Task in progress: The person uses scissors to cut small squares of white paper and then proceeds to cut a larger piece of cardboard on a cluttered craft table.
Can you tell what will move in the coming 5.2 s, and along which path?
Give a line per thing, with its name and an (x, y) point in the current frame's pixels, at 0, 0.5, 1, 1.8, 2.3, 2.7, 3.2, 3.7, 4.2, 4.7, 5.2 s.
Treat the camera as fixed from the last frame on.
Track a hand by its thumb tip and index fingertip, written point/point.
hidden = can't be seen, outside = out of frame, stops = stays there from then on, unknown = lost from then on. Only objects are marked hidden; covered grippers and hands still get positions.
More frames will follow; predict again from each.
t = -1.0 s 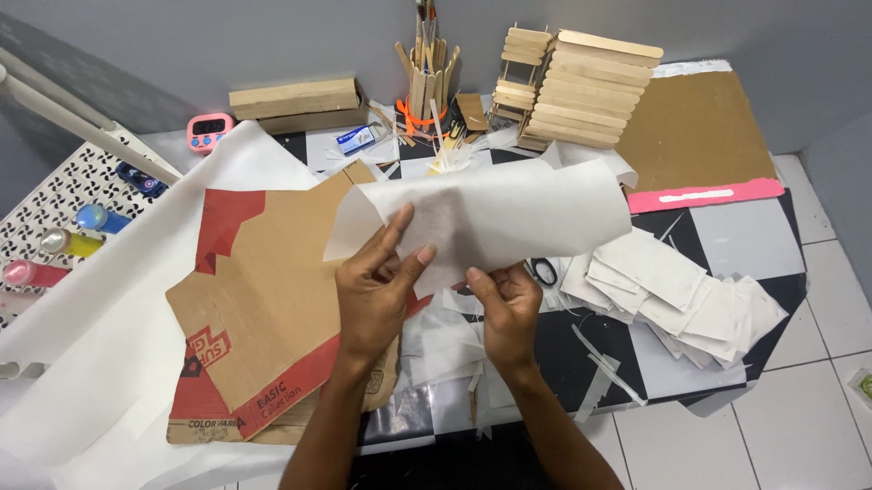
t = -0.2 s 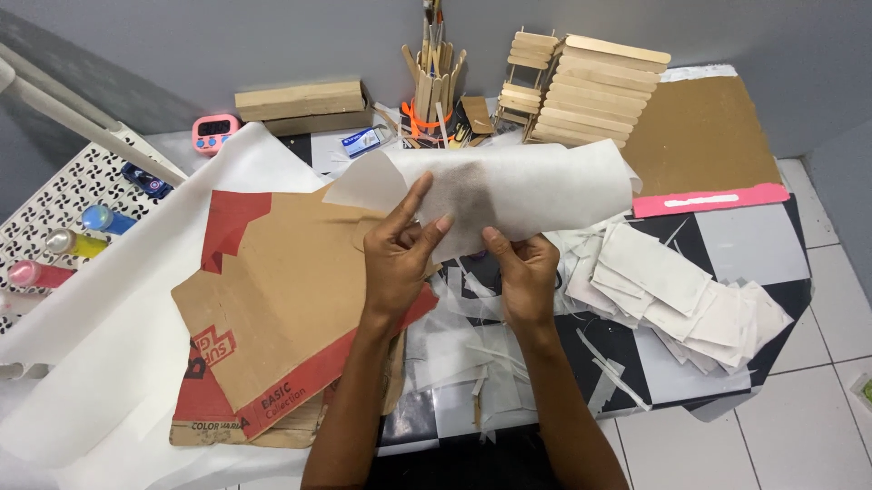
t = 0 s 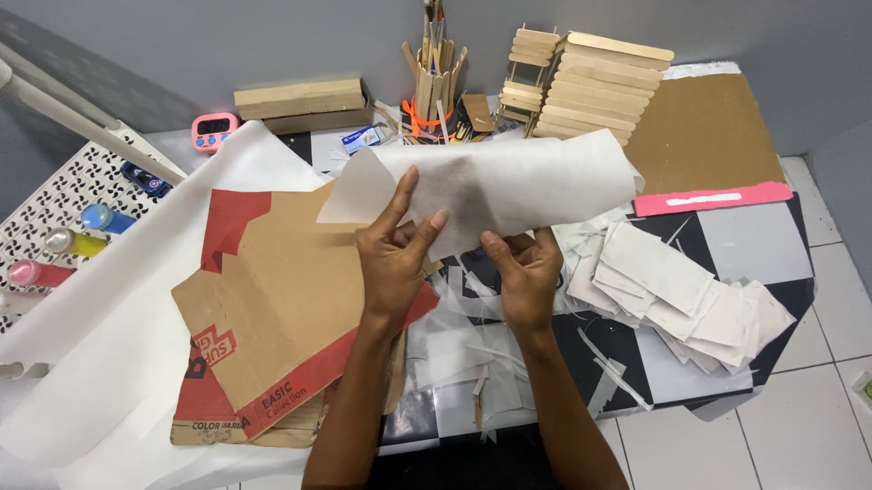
curled white paper sheet with cardboard square: (481, 188) (480, 189) (483, 189) (482, 195) (477, 190) (478, 186) (445, 177) (432, 169) (432, 161) (453, 171) (445, 164)
purple stapler: hidden hidden hidden hidden hidden hidden (472, 261) (470, 252) (507, 248) (487, 245) (489, 248)
left hand: (441, 218)/(412, 169) (431, 223)/(404, 180) (433, 226)/(405, 183) (421, 214)/(391, 212) (467, 254)/(456, 199) (469, 268)/(454, 191) (446, 258)/(420, 185) (438, 249)/(398, 173) (441, 245)/(408, 167) (453, 251)/(433, 173) (447, 246)/(418, 173)
right hand: (486, 234)/(505, 203) (491, 233)/(500, 222) (481, 247)/(496, 231) (484, 249)/(497, 231) (490, 249)/(502, 225) (496, 249)/(508, 225) (460, 266)/(469, 250) (468, 258)/(478, 220) (520, 279)/(492, 254) (490, 248)/(474, 256) (475, 268)/(494, 252)

